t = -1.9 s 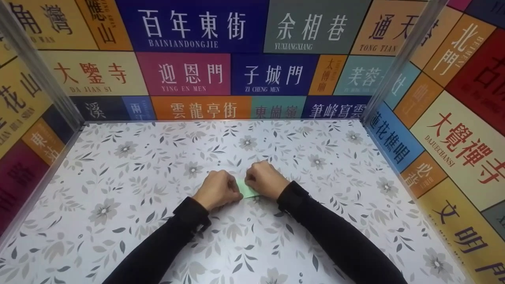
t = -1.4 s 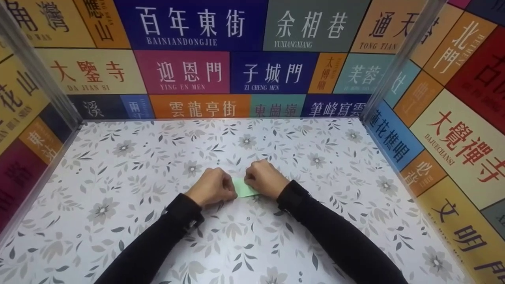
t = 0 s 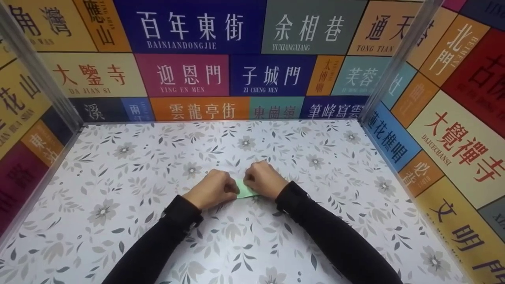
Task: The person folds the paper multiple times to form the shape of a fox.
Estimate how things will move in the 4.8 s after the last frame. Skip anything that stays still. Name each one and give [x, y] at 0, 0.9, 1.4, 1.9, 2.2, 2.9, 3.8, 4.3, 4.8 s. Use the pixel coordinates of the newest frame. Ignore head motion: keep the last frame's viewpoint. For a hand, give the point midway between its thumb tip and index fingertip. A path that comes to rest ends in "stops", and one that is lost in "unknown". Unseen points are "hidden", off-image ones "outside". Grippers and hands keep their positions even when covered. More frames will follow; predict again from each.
right hand: [252, 179] [253, 181] [252, 191] [252, 191] [252, 191] [255, 192] [261, 191] [266, 190] [270, 190]

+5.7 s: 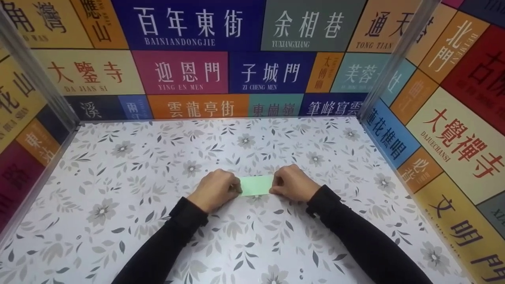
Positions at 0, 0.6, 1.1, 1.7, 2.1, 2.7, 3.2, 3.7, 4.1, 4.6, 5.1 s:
right hand: [276, 186] [276, 174] [280, 173] [283, 173] [284, 173] [279, 172] [272, 182] [265, 190] [260, 196] [258, 199] [257, 200]

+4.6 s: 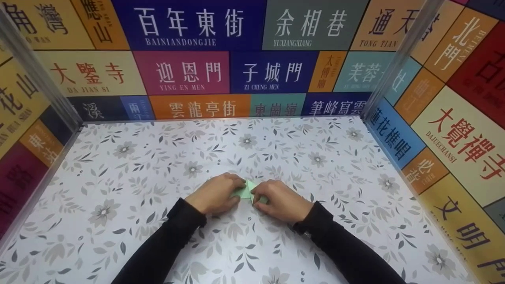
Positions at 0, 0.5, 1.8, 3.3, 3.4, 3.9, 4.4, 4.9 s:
left hand: [247, 188] [250, 185] [250, 186] [258, 192] stops
right hand: [259, 200] [258, 201] [260, 193] [267, 191] [268, 189] [262, 180] stops

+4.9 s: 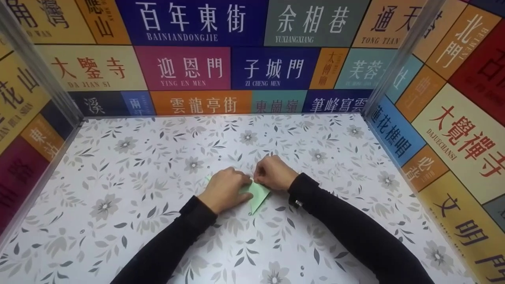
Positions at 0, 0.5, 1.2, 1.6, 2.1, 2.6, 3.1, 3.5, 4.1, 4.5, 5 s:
light green folded paper: [253, 191] [254, 191] [254, 191] [254, 191] [254, 191] [254, 191] [252, 191] [250, 189] [241, 187] stops
left hand: [256, 186] [257, 186] [256, 187] [257, 187] [257, 187] [257, 187] [257, 186] [253, 184] [223, 177] [224, 175] [229, 175]
right hand: [263, 176] [265, 179] [273, 186] [274, 187] [274, 187] [264, 179] [262, 183] stops

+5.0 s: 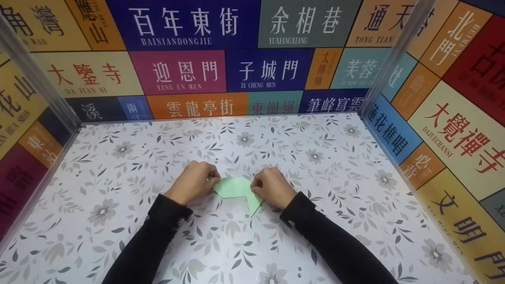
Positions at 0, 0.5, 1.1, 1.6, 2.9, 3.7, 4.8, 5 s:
light green folded paper: [238, 189] [240, 190] [240, 189] [244, 190] [247, 196] [246, 196] stops
left hand: [225, 177] [229, 183] [232, 179] [238, 186] [247, 202] [246, 202] [245, 194] [244, 182]

